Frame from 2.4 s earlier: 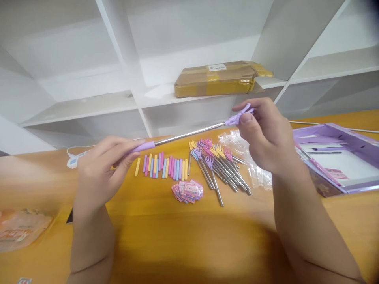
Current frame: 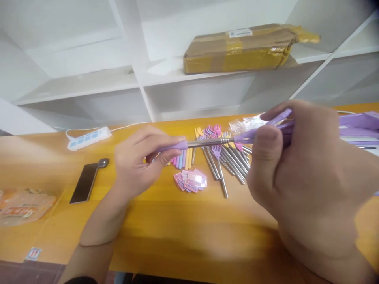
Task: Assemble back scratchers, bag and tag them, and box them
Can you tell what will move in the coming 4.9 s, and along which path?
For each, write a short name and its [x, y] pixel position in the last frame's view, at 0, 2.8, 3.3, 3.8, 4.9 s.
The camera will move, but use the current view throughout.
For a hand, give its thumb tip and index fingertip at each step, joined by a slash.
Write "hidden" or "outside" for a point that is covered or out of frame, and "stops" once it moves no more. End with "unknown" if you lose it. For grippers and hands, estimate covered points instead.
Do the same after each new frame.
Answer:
purple telescopic back scratcher: [204, 143] [227, 88] [229, 88] [216, 86] [174, 127]
left hand: [178, 149]/[181, 141] [94, 115]/[92, 119] [90, 118]/[97, 113] [106, 113]/[117, 107] [160, 131]/[168, 130]

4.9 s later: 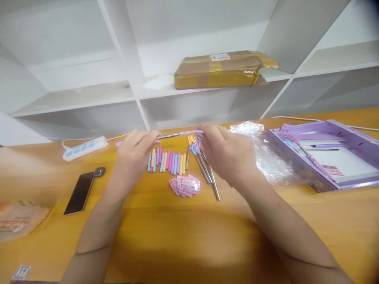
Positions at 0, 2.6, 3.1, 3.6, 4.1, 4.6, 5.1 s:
purple telescopic back scratcher: [168, 136] [230, 99] [219, 102] [205, 106] [180, 130] [170, 138] [165, 139]
left hand: [156, 140]/[163, 139] [84, 129]/[89, 122] [94, 126]/[98, 125] [125, 127]/[132, 126] [149, 140]/[160, 138] [158, 145]/[164, 142] [150, 144]/[152, 145]

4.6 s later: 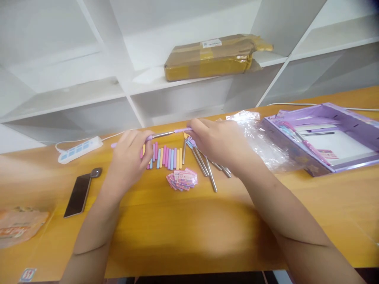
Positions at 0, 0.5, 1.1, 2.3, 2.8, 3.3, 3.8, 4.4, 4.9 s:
purple telescopic back scratcher: [161, 135] [155, 136] [155, 131] [202, 98] [198, 98] [183, 113] [153, 144] [160, 143] [167, 148]
left hand: [149, 143]/[155, 139] [141, 142]/[143, 143] [131, 140]/[126, 143] [91, 133]/[84, 139] [82, 136]/[70, 142] [113, 145]/[113, 152] [140, 151]/[142, 156] [153, 151]/[153, 153] [167, 163]/[166, 160]

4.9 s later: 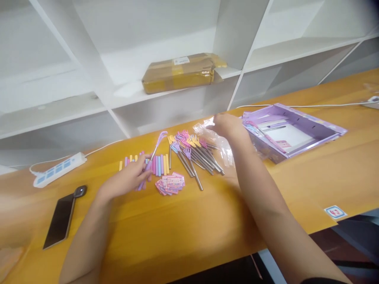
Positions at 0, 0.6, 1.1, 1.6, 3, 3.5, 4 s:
purple telescopic back scratcher: [152, 156] [153, 155] [163, 154] [158, 151] [162, 152] [160, 154] [145, 148]
clear plastic bag: hidden [227, 120] [150, 142] [150, 159] [105, 157] [124, 156] [112, 152]
left hand: [153, 170]/[152, 168] [156, 168]/[158, 174] [175, 185]/[175, 172] [174, 172]/[172, 177] [106, 155]/[114, 156] [133, 156]/[134, 154] [113, 152]/[116, 152]
right hand: [206, 128]/[214, 125] [233, 121]/[232, 124] [159, 149]/[166, 150] [151, 149]/[157, 155] [168, 155]/[164, 153] [160, 159]/[160, 135] [166, 143]/[171, 149]

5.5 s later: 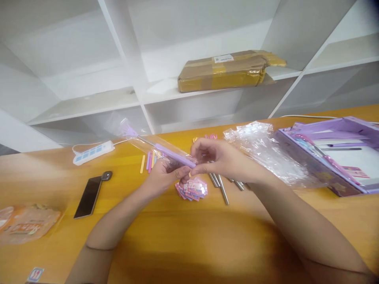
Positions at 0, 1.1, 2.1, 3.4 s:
purple telescopic back scratcher: [155, 146] [165, 142] [164, 141] [171, 160]
clear plastic bag: [147, 141] [162, 139] [157, 134] [167, 150]
left hand: [189, 167]/[194, 166] [181, 153]/[181, 148] [190, 166]/[187, 162] [169, 148]/[172, 149]
right hand: [188, 175]/[195, 161] [193, 176]/[191, 176] [186, 159]/[193, 159] [185, 189]/[194, 202]

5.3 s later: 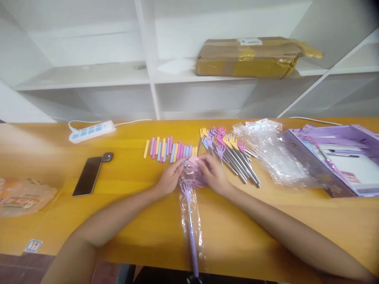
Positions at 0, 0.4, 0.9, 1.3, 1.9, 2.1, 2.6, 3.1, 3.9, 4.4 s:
pink paper tag: [192, 162] [191, 165] [192, 163] [189, 165] [190, 169] [189, 171] [189, 177] [189, 177] [190, 179] [193, 180]
right hand: [199, 163]/[197, 165] [198, 166]/[198, 165] [199, 164]/[199, 164] [197, 164]/[196, 163] [198, 166]/[195, 166] [199, 170]/[193, 168] [196, 176]/[189, 171] [195, 172]/[195, 171] [193, 182]/[193, 173] [193, 183]/[190, 173]

